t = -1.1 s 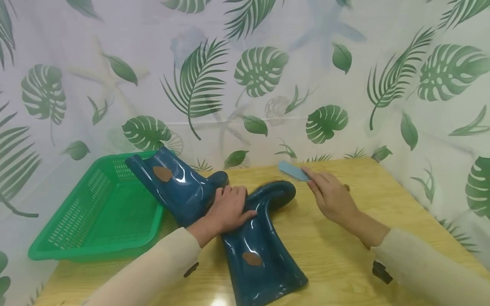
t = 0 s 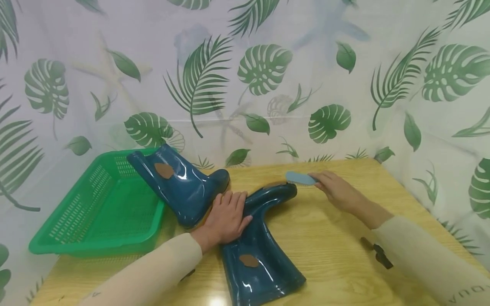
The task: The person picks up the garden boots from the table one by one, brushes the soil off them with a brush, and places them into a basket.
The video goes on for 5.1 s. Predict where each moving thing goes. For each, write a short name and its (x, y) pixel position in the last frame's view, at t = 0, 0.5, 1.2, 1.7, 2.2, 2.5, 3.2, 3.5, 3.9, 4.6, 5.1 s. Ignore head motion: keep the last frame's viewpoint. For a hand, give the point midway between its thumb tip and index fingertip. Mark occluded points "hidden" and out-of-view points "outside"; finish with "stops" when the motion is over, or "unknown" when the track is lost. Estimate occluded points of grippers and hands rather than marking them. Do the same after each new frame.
light blue brush: (303, 179) (287, 181) (289, 173) (285, 175) (282, 177) (271, 182) (269, 186) (257, 190) (286, 177) (320, 169) (314, 173)
right hand: (314, 178) (301, 178) (302, 172) (297, 175) (292, 175) (286, 178) (283, 180) (274, 184) (298, 175) (330, 166) (324, 172)

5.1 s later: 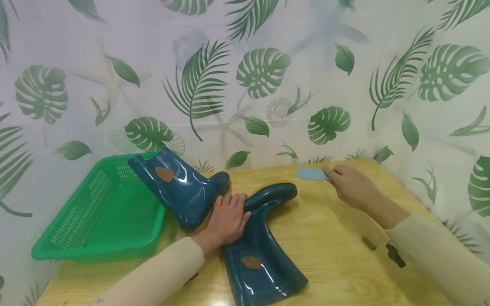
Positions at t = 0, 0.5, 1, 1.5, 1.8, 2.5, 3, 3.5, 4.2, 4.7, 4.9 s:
dark blue rubber boot: (260, 244) (258, 244) (272, 227) (282, 228) stops
light blue brush: (314, 174) (271, 220) (276, 207) (285, 211) (279, 228) (278, 232) (278, 231) (281, 234) (281, 242) stops
left hand: (256, 200) (253, 203) (270, 184) (275, 193) (268, 206) (266, 213) (266, 213) unknown
right hand: (324, 173) (289, 213) (292, 205) (299, 208) (293, 220) (291, 225) (291, 226) (294, 228) (293, 230) stops

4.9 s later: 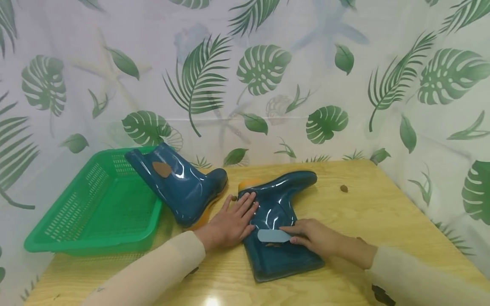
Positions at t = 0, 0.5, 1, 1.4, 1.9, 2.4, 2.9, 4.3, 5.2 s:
light blue brush: (276, 236) (278, 241) (280, 248) (282, 251) (280, 248) (280, 249) (277, 238) (304, 203) (326, 166)
right hand: (289, 227) (290, 229) (291, 233) (291, 234) (292, 234) (292, 235) (291, 232) (316, 201) (332, 173)

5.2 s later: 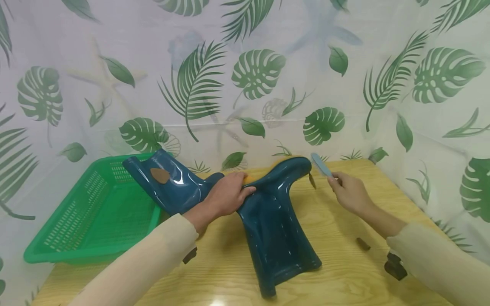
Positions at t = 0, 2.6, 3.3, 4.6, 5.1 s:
dark blue rubber boot: (276, 219) (117, 216) (109, 210) hidden (129, 204)
light blue brush: (323, 167) (334, 185) (334, 187) (334, 189) (332, 192)
left hand: (259, 180) (108, 198) (171, 212) unknown
right hand: (330, 174) (342, 188) (340, 192) stops

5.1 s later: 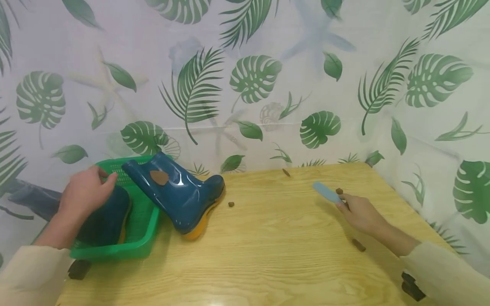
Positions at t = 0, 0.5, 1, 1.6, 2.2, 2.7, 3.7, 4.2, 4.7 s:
dark blue rubber boot: (178, 194) (180, 194) (185, 176) (214, 172) (269, 221) (251, 225) (238, 224) (238, 223) (242, 235)
light blue brush: (328, 194) (326, 199) (324, 198) (324, 198) (325, 196) (320, 198) (310, 199) (311, 199) (309, 189)
left hand: (131, 174) (153, 167) (161, 142) (202, 128) (244, 170) (221, 176) (267, 259) (275, 247) (280, 239)
right hand: (337, 195) (333, 200) (330, 199) (331, 198) (333, 197) (328, 199) (319, 200) (320, 199) (319, 193)

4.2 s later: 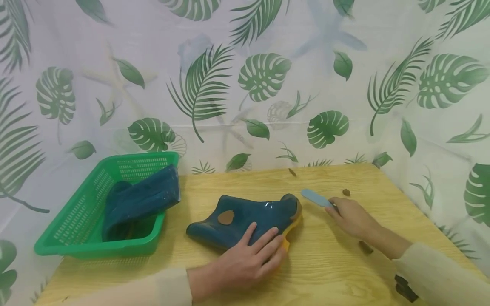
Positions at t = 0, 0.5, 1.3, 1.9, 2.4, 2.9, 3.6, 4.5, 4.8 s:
dark blue rubber boot: (245, 223) (248, 235) (249, 236) (249, 236) (249, 235) (249, 236) (249, 236) (250, 236) hidden
light blue brush: (318, 200) (316, 190) (306, 222) (302, 229) (311, 216) (300, 227) (306, 212) (308, 209) (305, 214)
left hand: (283, 248) (288, 239) stops
right hand: (327, 200) (327, 194) (318, 217) (318, 218) (321, 215) (315, 218) (317, 211) (320, 210) (319, 208)

